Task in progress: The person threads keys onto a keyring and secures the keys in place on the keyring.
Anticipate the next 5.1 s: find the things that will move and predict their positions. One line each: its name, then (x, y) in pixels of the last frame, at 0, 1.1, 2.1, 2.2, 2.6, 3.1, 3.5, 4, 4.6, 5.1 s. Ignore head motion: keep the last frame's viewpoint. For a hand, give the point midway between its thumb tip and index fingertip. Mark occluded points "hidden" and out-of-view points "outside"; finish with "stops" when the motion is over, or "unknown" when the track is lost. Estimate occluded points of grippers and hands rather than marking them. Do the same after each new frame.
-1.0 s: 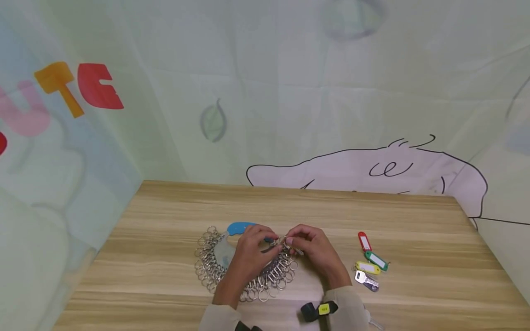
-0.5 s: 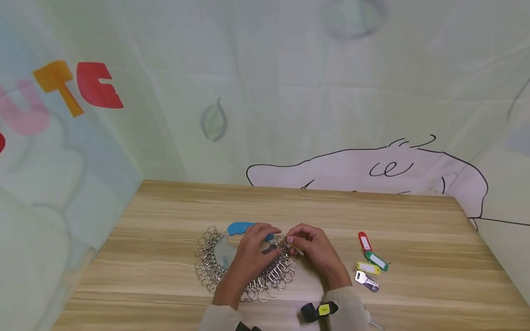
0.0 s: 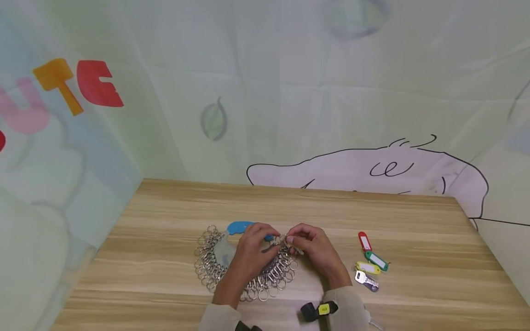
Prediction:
right hand: (278, 237) (277, 237) (278, 238) (278, 238) (278, 237) (277, 238) (278, 238) (288, 226) (293, 223) (305, 217)

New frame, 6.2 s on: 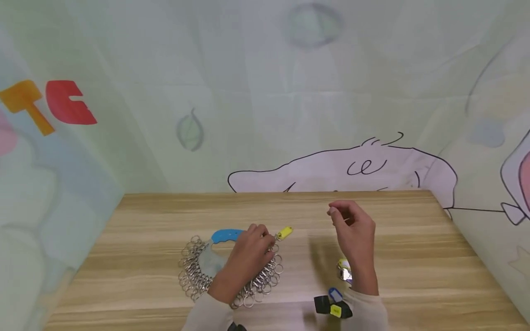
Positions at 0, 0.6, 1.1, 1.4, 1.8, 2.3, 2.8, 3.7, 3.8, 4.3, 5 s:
left hand: (264, 246) (267, 243) (256, 243) (254, 241) (254, 236) (252, 240) (250, 235) stops
right hand: (320, 206) (320, 206) (319, 206) (319, 206) (319, 206) (319, 208) (319, 208) (309, 209) (306, 211) (261, 242) (255, 245)

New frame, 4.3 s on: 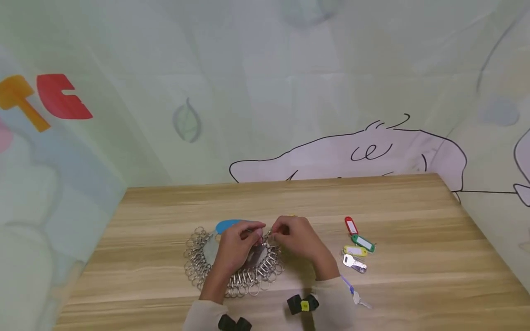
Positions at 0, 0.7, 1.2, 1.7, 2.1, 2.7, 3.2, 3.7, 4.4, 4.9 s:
silver key: (354, 263) (354, 263) (354, 263) (354, 263) (354, 263) (354, 263) (354, 263) (347, 267) (317, 215) (280, 230)
left hand: (255, 227) (255, 225) (254, 227) (258, 236) stops
right hand: (264, 233) (259, 235) (255, 236) (255, 234) (269, 227) (345, 219) (340, 250) (338, 252) (324, 210) (280, 218)

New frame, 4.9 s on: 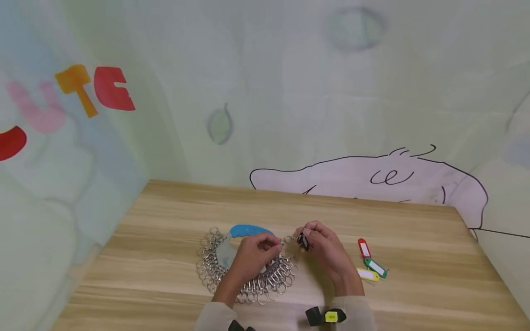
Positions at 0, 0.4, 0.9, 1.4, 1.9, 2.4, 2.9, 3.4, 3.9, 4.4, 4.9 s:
silver key: (303, 241) (297, 252) hidden hidden hidden hidden hidden hidden hidden hidden hidden
right hand: (295, 229) (283, 241) stops

